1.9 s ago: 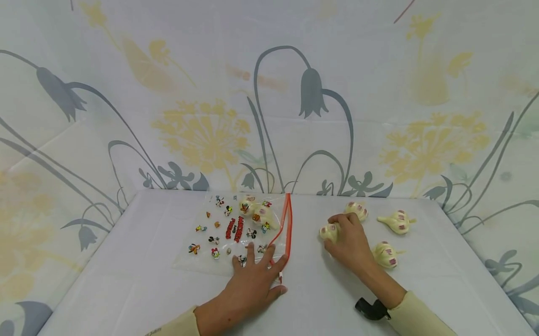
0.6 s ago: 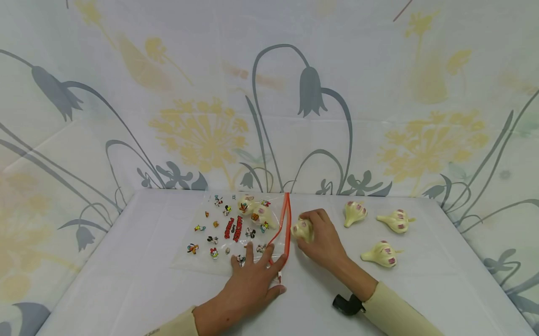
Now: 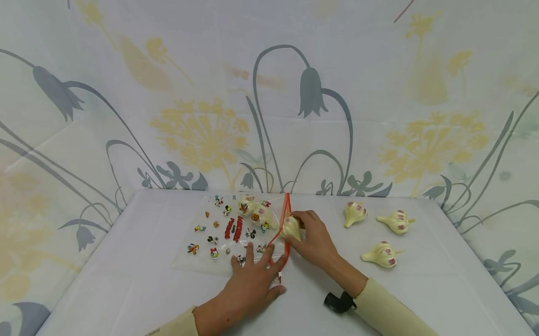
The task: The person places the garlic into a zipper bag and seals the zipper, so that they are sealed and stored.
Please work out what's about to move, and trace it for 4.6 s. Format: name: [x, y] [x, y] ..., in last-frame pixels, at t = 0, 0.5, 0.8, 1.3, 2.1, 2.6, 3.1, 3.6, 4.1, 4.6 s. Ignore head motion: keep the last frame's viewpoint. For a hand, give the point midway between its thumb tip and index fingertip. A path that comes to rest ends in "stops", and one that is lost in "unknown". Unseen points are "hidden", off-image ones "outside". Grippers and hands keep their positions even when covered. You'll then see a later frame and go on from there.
garlic bulb with purple marks: [291, 228] [287, 225] [285, 223] [279, 222] [271, 218] stops
right hand: [291, 225] [289, 223] [287, 221] [283, 222] [281, 221] [284, 226] [285, 224] [295, 229] [308, 234] [324, 241]

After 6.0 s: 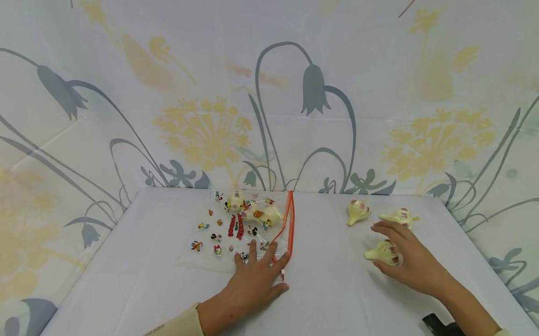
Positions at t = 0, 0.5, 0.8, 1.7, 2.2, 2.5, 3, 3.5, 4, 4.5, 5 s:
garlic bulb with purple marks: [386, 252] [386, 252] [386, 253] [359, 249] [334, 241] [323, 238] [306, 232] [294, 229] [289, 225] [286, 222] [279, 219]
right hand: [373, 245] [381, 251] [383, 251] [358, 249] [335, 241] [323, 238] [307, 232] [295, 229] [290, 222] [289, 218] [288, 217]

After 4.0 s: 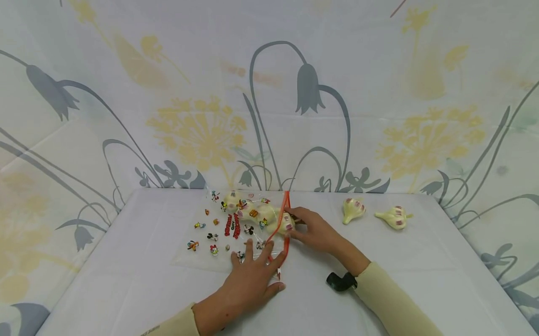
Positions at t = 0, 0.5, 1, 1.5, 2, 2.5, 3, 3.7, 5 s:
garlic bulb with purple marks: [285, 224] [282, 221] [275, 218] [271, 217] [266, 215] stops
right hand: [286, 221] [285, 217] [284, 216] [281, 217] [276, 216] [277, 216] [280, 219] [297, 222] [348, 201]

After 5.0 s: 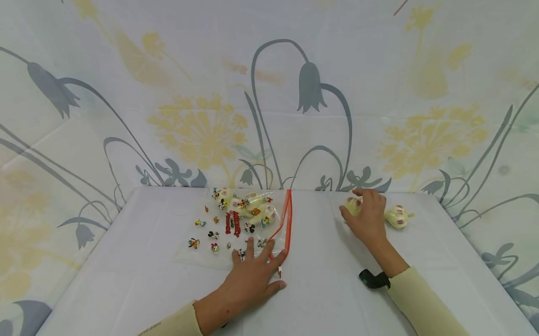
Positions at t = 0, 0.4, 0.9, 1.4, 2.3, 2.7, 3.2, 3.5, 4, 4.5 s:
garlic bulb with purple marks: [353, 206] [353, 207] [350, 210] [349, 210] [336, 212] [326, 216] [314, 221] [307, 225] [295, 229] [290, 229]
right hand: [349, 200] [350, 203] [349, 208] [349, 207] [334, 211] [325, 214] [313, 220] [306, 223] [295, 229] [290, 228]

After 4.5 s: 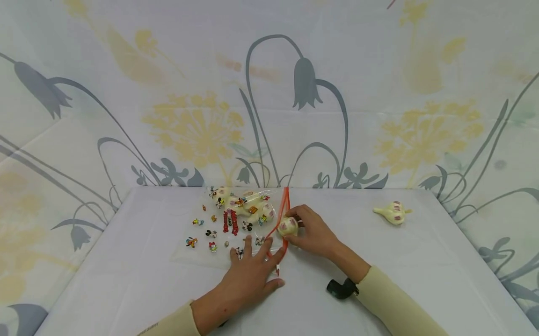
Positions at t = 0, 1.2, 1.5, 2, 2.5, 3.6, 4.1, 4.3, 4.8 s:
garlic bulb with purple marks: [287, 227] [273, 221] [269, 217] [264, 213] [257, 212] [256, 217] stops
right hand: [288, 226] [275, 221] [273, 218] [269, 215] [264, 215] [282, 225] [302, 224] [314, 218] [352, 197]

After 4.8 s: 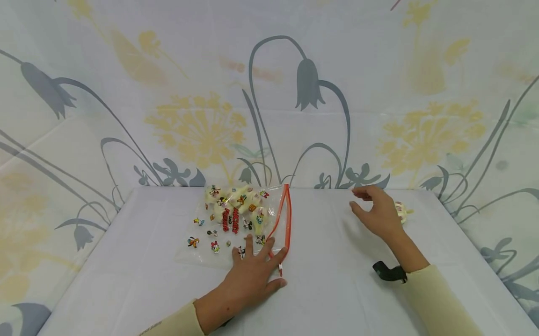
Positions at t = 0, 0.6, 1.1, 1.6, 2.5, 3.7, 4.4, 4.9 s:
garlic bulb with purple marks: [400, 213] [400, 213] [397, 213] [395, 211] [356, 212] [324, 218] [303, 221] [291, 218]
right hand: [354, 197] [388, 200] [398, 212] [393, 210] [354, 211] [321, 216] [302, 220] [294, 217]

